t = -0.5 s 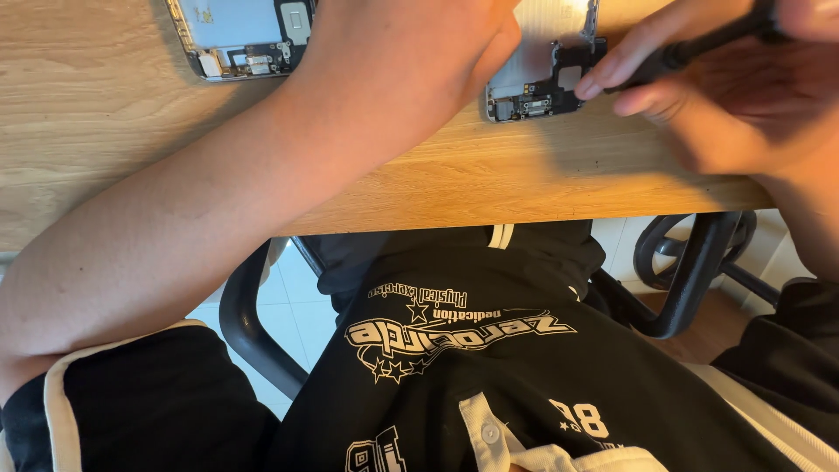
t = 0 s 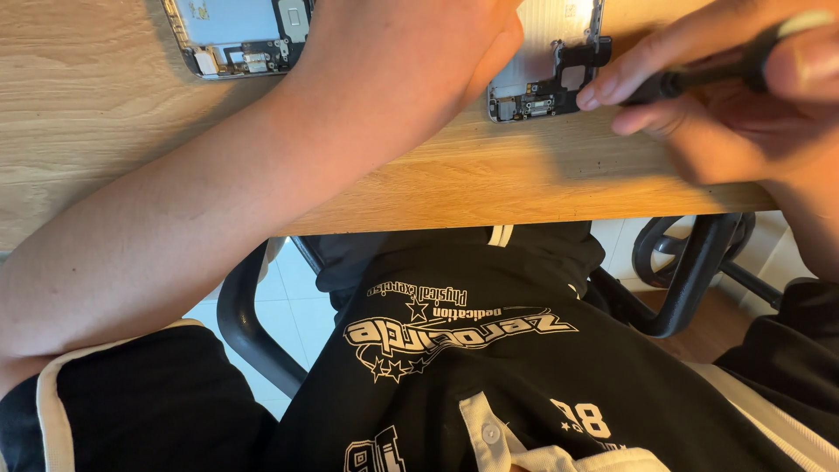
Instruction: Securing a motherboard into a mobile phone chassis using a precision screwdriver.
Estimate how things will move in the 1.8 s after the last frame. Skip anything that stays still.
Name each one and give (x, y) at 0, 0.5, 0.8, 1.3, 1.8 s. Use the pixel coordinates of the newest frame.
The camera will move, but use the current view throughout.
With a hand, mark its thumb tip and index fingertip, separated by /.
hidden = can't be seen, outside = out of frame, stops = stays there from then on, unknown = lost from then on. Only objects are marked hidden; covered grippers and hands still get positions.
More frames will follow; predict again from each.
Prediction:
black precision screwdriver: (701, 75) (718, 112) (719, 111) (718, 99) (697, 95)
left hand: (411, 2)/(437, 68) (387, 10)/(442, 68) (386, 9)/(442, 70) outside/(412, 67) outside/(430, 66)
right hand: (657, 130)/(615, 89) (696, 147)/(678, 97) (772, 138)/(638, 115) (686, 114)/(719, 112) (616, 141)/(745, 88)

